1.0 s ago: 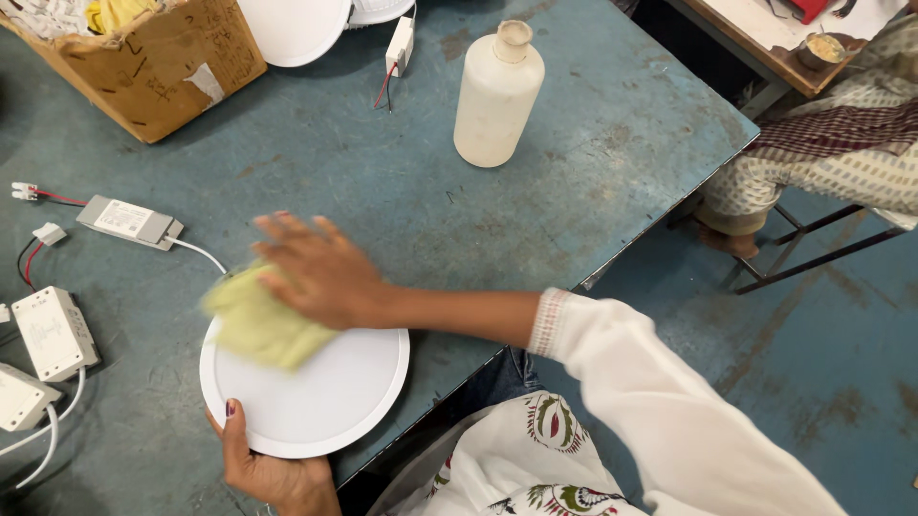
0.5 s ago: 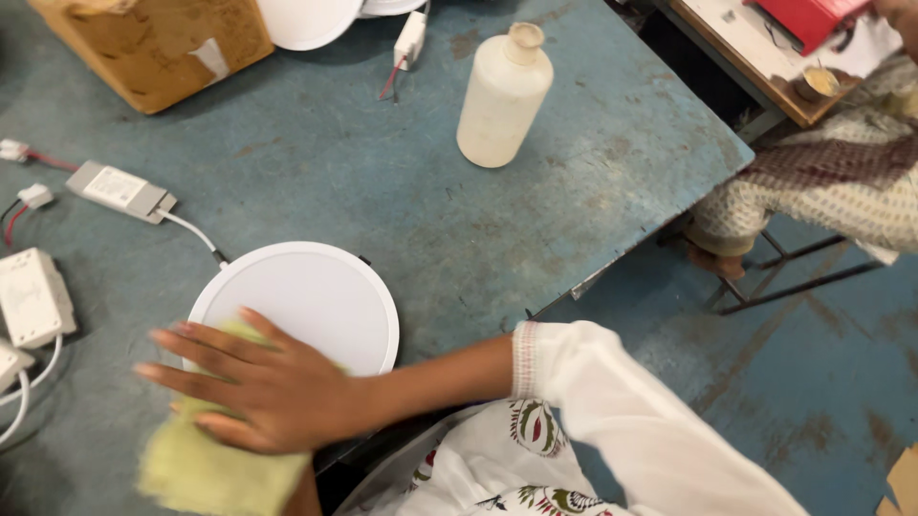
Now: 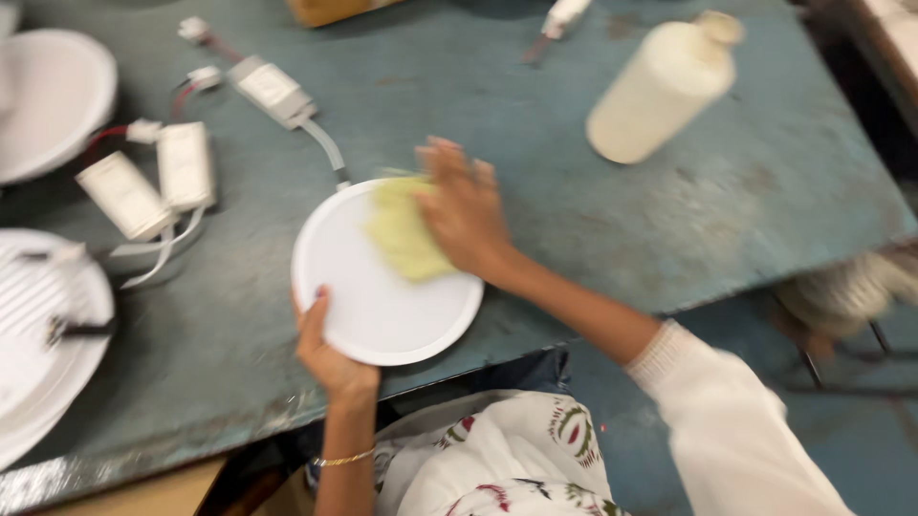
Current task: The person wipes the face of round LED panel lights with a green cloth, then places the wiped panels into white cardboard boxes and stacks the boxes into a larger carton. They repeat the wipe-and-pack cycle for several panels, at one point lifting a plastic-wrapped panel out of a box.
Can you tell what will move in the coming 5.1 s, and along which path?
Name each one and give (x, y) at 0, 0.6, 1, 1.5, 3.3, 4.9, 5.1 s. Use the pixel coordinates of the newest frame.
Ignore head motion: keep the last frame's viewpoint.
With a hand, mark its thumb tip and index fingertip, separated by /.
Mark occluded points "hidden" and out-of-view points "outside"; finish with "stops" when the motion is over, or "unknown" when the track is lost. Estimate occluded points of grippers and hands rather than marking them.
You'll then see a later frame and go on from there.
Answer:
green cloth: (406, 226) (316, 211) (407, 232) (407, 208) (442, 210) (419, 181) (440, 145)
round white LED panel with grey driver: (387, 272) (388, 262) (271, 274) (259, 276) stops
left hand: (325, 295)/(311, 262) (335, 260)/(321, 228) (208, 247)/(202, 220) (48, 56)/outside unknown
right hand: (420, 201)/(429, 154) (322, 187)/(304, 158) (415, 188)/(386, 178) (421, 163)/(395, 175) (444, 161)/(420, 182) (430, 136)/(398, 149) (466, 101)/(432, 100)

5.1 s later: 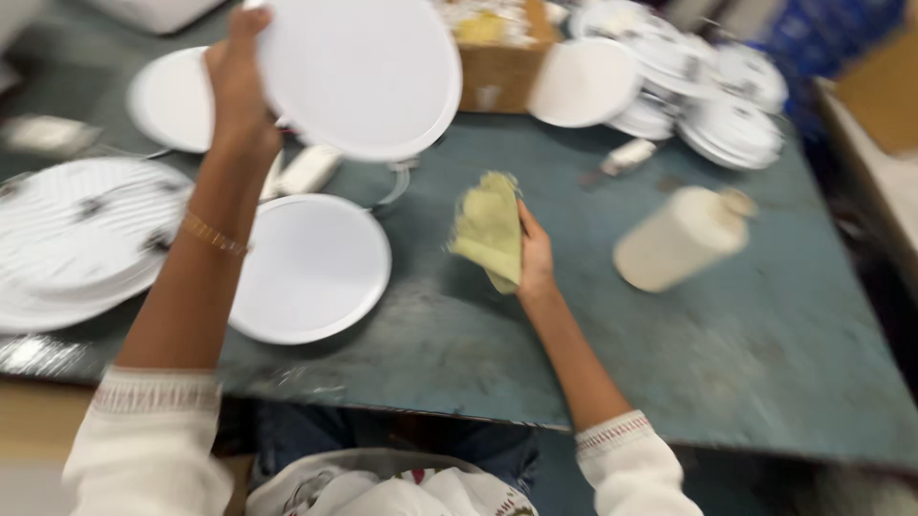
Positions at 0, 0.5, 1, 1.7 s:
green cloth: (489, 229) (465, 323) (484, 368) (517, 327)
round white LED panel with white driver: (356, 64) (510, 312) (493, 327) (491, 330)
left hand: (255, 14)/(276, 30) (453, 254)/(464, 265) (435, 284)/(460, 282) (418, 292)/(452, 289)
right hand: (523, 203)/(496, 193) (508, 292)/(518, 250) (488, 361)/(520, 312) (513, 327)/(551, 293)

